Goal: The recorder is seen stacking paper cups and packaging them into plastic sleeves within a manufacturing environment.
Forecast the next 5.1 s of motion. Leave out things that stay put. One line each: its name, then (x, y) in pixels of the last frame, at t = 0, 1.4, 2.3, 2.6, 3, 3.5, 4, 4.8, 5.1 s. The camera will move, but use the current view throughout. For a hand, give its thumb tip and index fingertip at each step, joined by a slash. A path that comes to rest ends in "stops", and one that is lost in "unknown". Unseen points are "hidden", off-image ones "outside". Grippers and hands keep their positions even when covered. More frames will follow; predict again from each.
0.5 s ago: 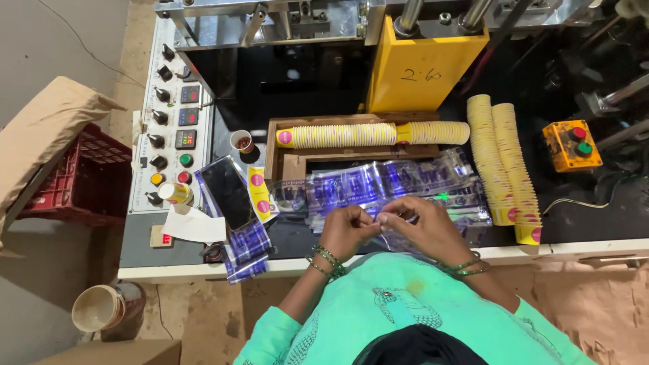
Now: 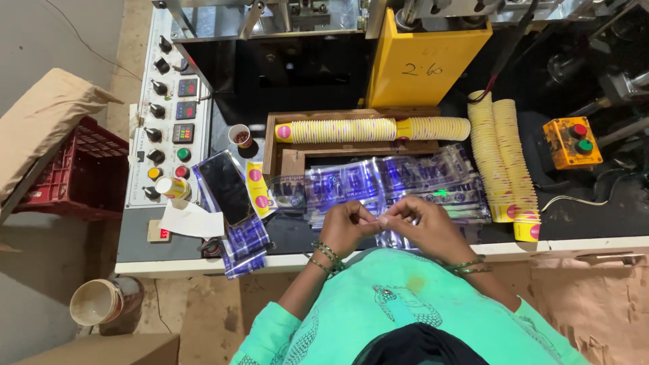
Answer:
long stack of yellow paper cups: (336, 131) (336, 131) (350, 149) (369, 167) (382, 178) (372, 201) (372, 189) (422, 289) (422, 225)
clear plastic sleeve with blue print: (389, 236) (349, 212) (336, 192) (330, 185) (329, 187) (322, 170) (362, 174) (439, 268) (420, 214)
left hand: (382, 227)/(371, 224) (350, 173)/(347, 178) (300, 155)/(297, 143) (324, 146)/(321, 142) (324, 122)/(328, 115) (312, 71)/(308, 53) (382, 223)/(383, 215) (442, 218)/(461, 197) (441, 250)/(437, 174)
right hand: (388, 218)/(391, 219) (363, 221)/(366, 215) (398, 154)/(406, 149) (380, 185)/(375, 148) (370, 146)/(360, 85) (354, 163)/(340, 110) (407, 236)/(399, 185) (436, 270)/(417, 240) (445, 206)/(437, 206)

